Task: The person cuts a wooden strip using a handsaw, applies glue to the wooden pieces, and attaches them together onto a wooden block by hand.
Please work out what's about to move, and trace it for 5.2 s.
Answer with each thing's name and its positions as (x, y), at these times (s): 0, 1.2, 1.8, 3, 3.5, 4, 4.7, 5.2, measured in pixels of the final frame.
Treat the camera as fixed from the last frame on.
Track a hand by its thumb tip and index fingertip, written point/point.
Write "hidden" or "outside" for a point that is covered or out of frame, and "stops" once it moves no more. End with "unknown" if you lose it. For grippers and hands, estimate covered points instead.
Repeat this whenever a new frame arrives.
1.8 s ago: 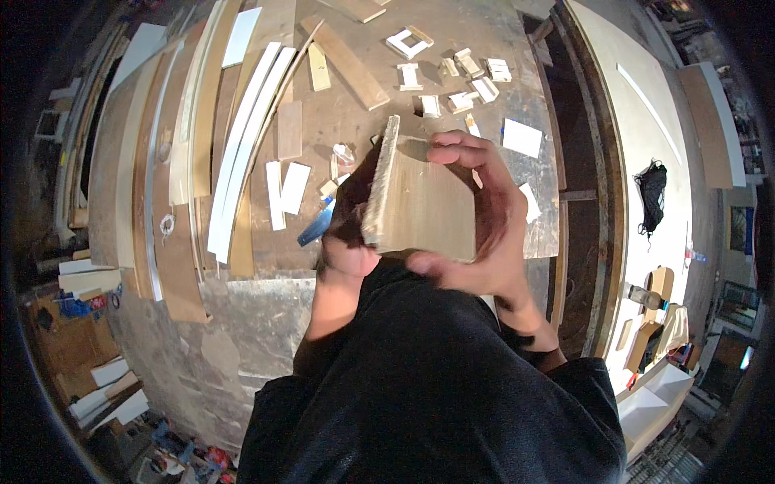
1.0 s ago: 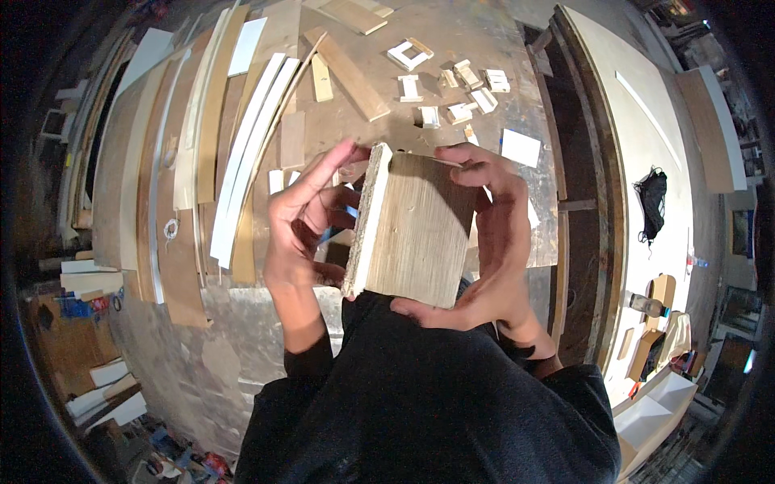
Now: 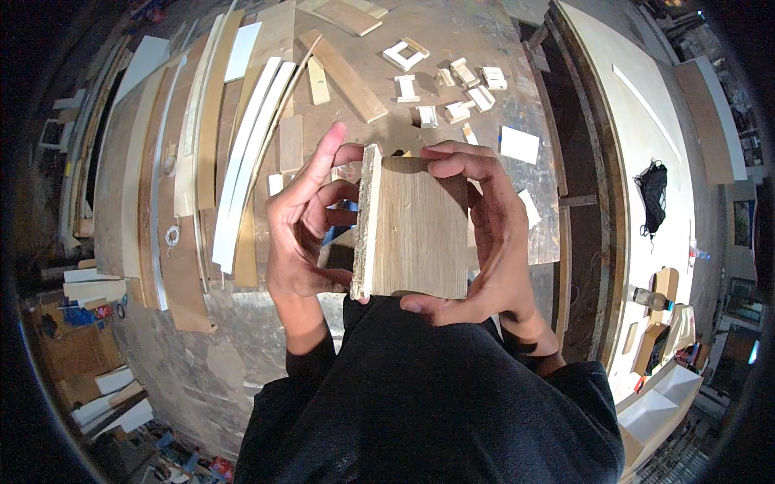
wooden block assembly: (412, 225) (417, 207) (426, 210) (387, 207) (411, 220) (413, 226) (419, 225) (413, 222)
left hand: (374, 286)/(337, 127) (354, 266)/(343, 125) (384, 216)/(387, 155) (333, 197)/(390, 174) (388, 211)/(412, 204) (390, 215)/(423, 209) (357, 249)/(371, 254) (354, 273)/(368, 276)
right hand: (413, 296)/(438, 167) (404, 280)/(446, 155) (439, 288)/(445, 163) (405, 282)/(417, 159) (421, 271)/(420, 190) (421, 267)/(427, 198) (422, 250)/(433, 202) (411, 249)/(430, 202)

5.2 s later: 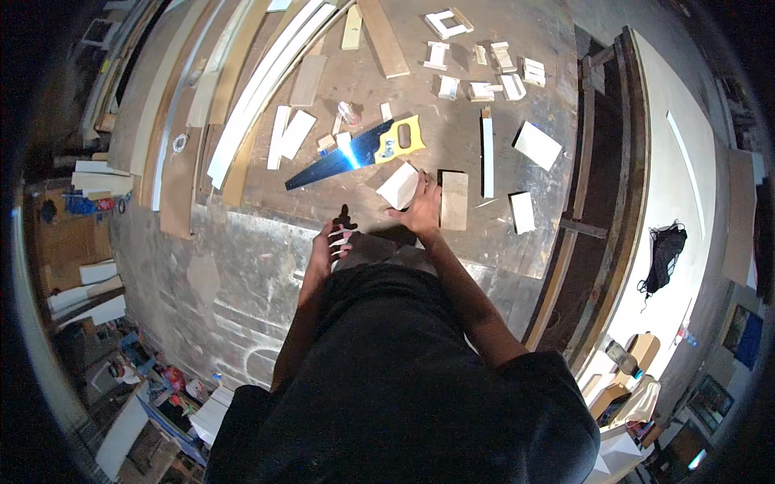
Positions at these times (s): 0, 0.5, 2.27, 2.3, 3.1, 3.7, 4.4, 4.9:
long thin wooden strip: (269, 90) (269, 90) (269, 70) (269, 70) (205, 86) (227, 82) (242, 75) (232, 122)
left hand: (328, 219)/(342, 226) (309, 190)/(318, 198) (279, 96)/(278, 96) (278, 95)/(278, 96) (242, 129)/(251, 136) (269, 143)/(280, 143) (250, 161)/(260, 164) (234, 172)/(239, 183)
right hand: (391, 213)/(423, 171) (384, 204)/(433, 184) (392, 190)/(398, 190) (392, 190)/(398, 190) (281, 88)/(289, 79) (282, 92)/(285, 96) (365, 36)/(377, 24) (373, 65)/(373, 65)

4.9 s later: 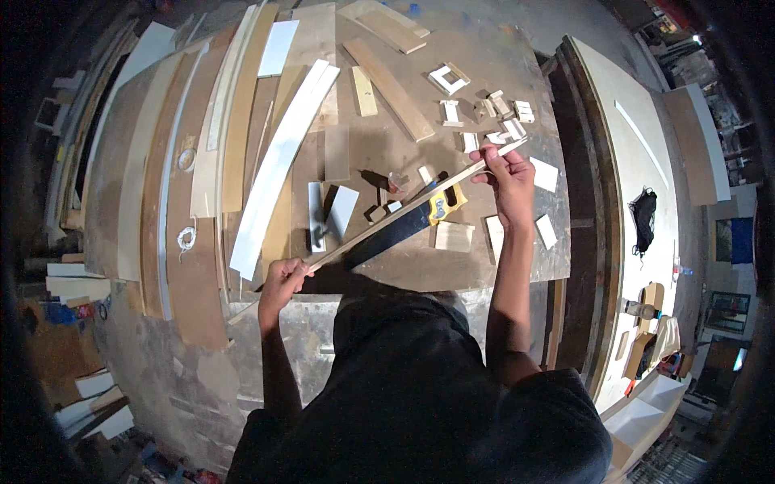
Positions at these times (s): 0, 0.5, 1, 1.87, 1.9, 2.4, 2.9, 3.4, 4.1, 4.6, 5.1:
long thin wooden strip: (400, 214) (354, 285) (413, 243) (453, 318) (452, 320) (437, 327) (430, 322) (434, 326) (443, 326) (436, 325) (426, 325)
left hand: (306, 265)/(310, 276) (415, 254)/(407, 253) (501, 123)/(509, 132) (439, 265)/(440, 266) (438, 266)/(439, 268) (433, 248)/(431, 249) (432, 242)/(430, 242) (423, 236)/(426, 238) (432, 235)/(433, 235) stops
right hand: (490, 149)/(481, 146) (446, 218)/(438, 220) (395, 279)/(386, 254) (468, 350)/(461, 354) (465, 352)/(459, 356) (438, 363)/(432, 370) (431, 361)/(423, 367) (442, 366)/(436, 381) (445, 360)/(440, 373) (435, 358)/(430, 372) (425, 356)/(419, 370)

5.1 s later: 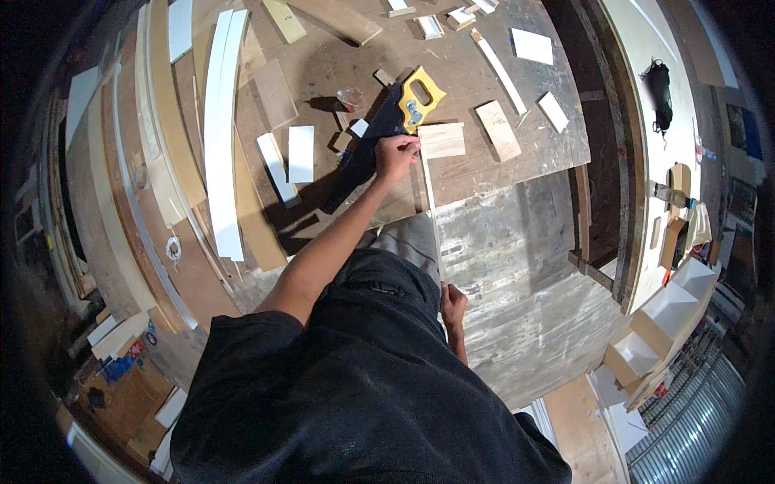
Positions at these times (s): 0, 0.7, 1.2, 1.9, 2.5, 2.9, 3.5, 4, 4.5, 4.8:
long thin wooden strip: (437, 248) (437, 247) (439, 247) (438, 246) (437, 247) (439, 250) (458, 238) (279, 56) hidden (211, 253)
left hand: (419, 144)/(420, 141) (420, 143)/(419, 141) (420, 143)/(417, 141) (420, 141)/(419, 142) (425, 157)/(421, 159) (428, 165)/(426, 167) (421, 159)/(423, 155) unknown
right hand: (444, 281)/(442, 297) (443, 279)/(442, 297) (445, 277)/(444, 294) (443, 276)/(440, 290) (442, 276)/(440, 293) (443, 280)/(442, 298) (475, 291)/(471, 301) (438, 225)/(440, 229) (564, 152)/(515, 152) (634, 157)/(594, 155)

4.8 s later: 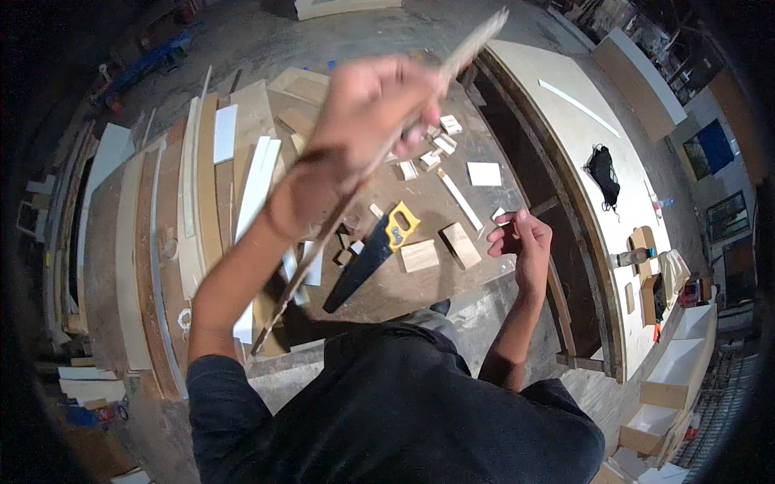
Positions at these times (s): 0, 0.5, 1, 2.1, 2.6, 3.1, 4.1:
long thin wooden strip: (349, 194) (427, 333) (446, 348) (412, 371) (485, 324) (478, 278) (475, 280)
handsaw with yellow handle: (373, 254) (373, 254) (373, 254) (396, 243) (505, 189) (580, 201) (535, 223)
left hand: (438, 82)/(436, 103) (487, 259)/(482, 265) (471, 280)/(470, 282) (443, 306)/(442, 310) (510, 267)/(509, 269) (525, 248)/(522, 248) (521, 252)/(518, 253)
right hand: (519, 209)/(498, 221) (508, 224)/(500, 229) (455, 262)/(461, 256) (425, 227)/(419, 220) (545, 213)/(542, 209) (586, 232)/(584, 236) (534, 245)/(538, 247)

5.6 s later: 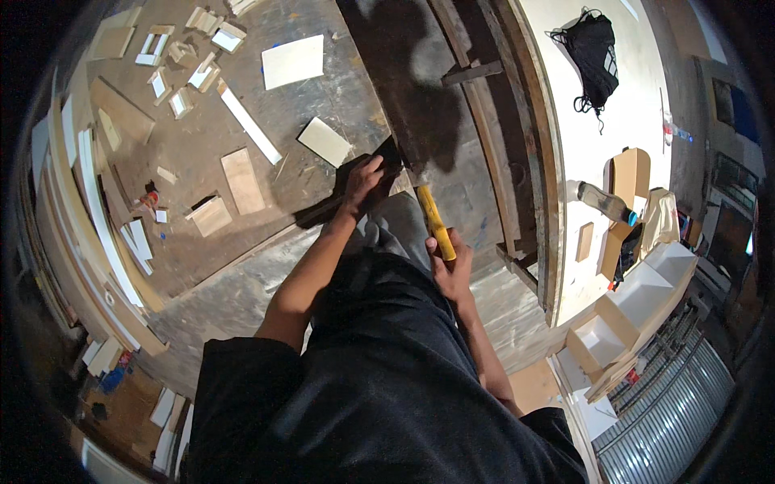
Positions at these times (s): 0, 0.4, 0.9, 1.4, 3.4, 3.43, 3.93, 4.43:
handsaw with yellow handle: (415, 188) (409, 183) (411, 182) (437, 180) (418, 165) (419, 162) (421, 141) (418, 141)
left hand: (388, 178)/(388, 170) (382, 178)/(383, 166) (388, 177)/(392, 168) (391, 179)/(393, 174) (388, 173)/(386, 168) (386, 172)/(385, 167) (403, 171)/(399, 168) (405, 175)/(400, 171)
right hand: (428, 238)/(438, 245) (425, 241)/(437, 245) (426, 243)/(437, 242) (449, 209)/(454, 222) (437, 196)/(437, 209) (442, 194)/(441, 206) (416, 173)/(428, 167) (417, 171)/(428, 164)

